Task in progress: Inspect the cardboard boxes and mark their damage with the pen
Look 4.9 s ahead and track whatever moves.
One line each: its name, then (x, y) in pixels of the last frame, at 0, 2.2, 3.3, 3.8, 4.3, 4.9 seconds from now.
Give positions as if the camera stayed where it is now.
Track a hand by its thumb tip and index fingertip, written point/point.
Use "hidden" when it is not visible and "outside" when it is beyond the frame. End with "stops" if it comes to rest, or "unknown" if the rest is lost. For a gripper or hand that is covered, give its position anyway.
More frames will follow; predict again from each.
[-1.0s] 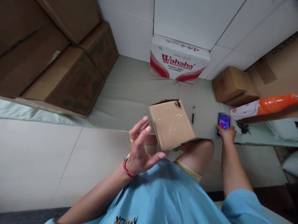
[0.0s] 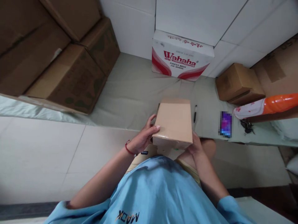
squarish cardboard box with torn corner: (174, 124) hidden (261, 76) stops
flat cardboard box with white label and hole: hidden hidden hidden hidden (167, 138) (172, 149)
left hand: (160, 125)/(157, 116) (148, 125)/(149, 123) unknown

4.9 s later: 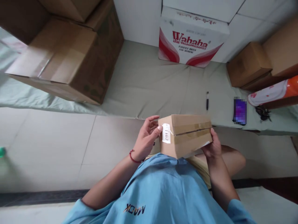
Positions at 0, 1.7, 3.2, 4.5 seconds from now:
flat cardboard box with white label and hole: (185, 135) (190, 134) (187, 135) (176, 112)
left hand: (161, 126)/(159, 118) (161, 149)/(151, 122) (158, 129)/(152, 115) (195, 123)/(197, 121)
right hand: (210, 128)/(202, 127) (234, 142)/(220, 132) (217, 164)/(225, 142) (202, 120)/(202, 108)

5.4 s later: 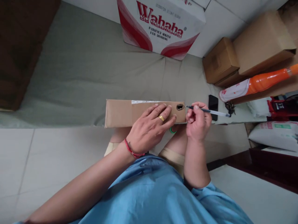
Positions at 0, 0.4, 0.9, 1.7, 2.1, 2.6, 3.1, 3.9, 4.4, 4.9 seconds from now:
black pen: (208, 111) (205, 108) (200, 107) (202, 107) (204, 112) (204, 112) (201, 114) (196, 115) (198, 117) (199, 119)
right hand: (196, 105)/(194, 108) (188, 103)/(190, 104) (185, 103)/(184, 107) (187, 103)/(186, 106) (190, 105)/(190, 108) (191, 106)/(191, 108) (189, 108)/(188, 111) (183, 105)/(183, 108) (187, 107)/(186, 111) (190, 107)/(189, 110)

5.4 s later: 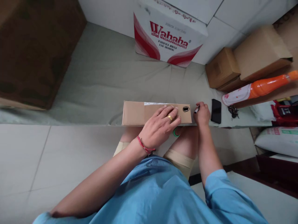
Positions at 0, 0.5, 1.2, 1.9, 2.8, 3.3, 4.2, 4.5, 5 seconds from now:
black smartphone: (216, 111) (218, 110) (212, 114) (201, 123) (189, 124) (215, 111) stops
flat cardboard box with white label and hole: (156, 113) (156, 113) (156, 113) (156, 113) (156, 113) (156, 113) (156, 113) (160, 113) (167, 108)
left hand: (174, 121)/(178, 119) (174, 122)/(178, 119) (172, 122)/(178, 119) (164, 127)/(176, 121) (164, 128)/(178, 118) (166, 127)/(174, 123) (162, 126)/(167, 110) (147, 125)/(146, 103) (162, 120)/(162, 119)
right hand: (199, 108)/(196, 105) (209, 110)/(219, 108) unknown

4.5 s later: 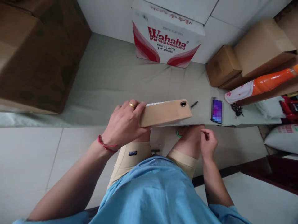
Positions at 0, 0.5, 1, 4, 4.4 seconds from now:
flat cardboard box with white label and hole: (159, 113) (166, 108) (217, 75) (213, 71) (213, 71)
rectangular cardboard box with crushed corner: hidden hidden hidden (151, 117) (134, 118)
left hand: (148, 125)/(146, 104) (161, 120)/(163, 119) (141, 128)/(141, 133) (118, 129)/(125, 125) (136, 141)/(149, 135)
right hand: (202, 132)/(200, 131) (178, 134)/(181, 116) (216, 88)/(231, 81) unknown

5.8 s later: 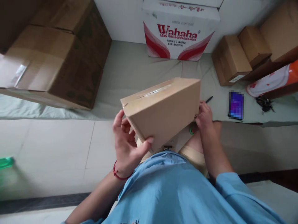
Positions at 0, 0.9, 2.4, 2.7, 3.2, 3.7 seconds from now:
rectangular cardboard box with crushed corner: (162, 112) (179, 130) (168, 118) (156, 106) (153, 102) (153, 102)
left hand: (153, 136)/(127, 111) (167, 156)/(170, 155) (140, 121)/(145, 121) (136, 112)/(136, 111) (156, 111)/(161, 109) (168, 116)/(178, 111)
right hand: (197, 100)/(194, 102) (212, 121)/(208, 119) (198, 133)/(196, 121) (193, 116)/(190, 115) (206, 104)/(204, 100) (210, 101)/(207, 105)

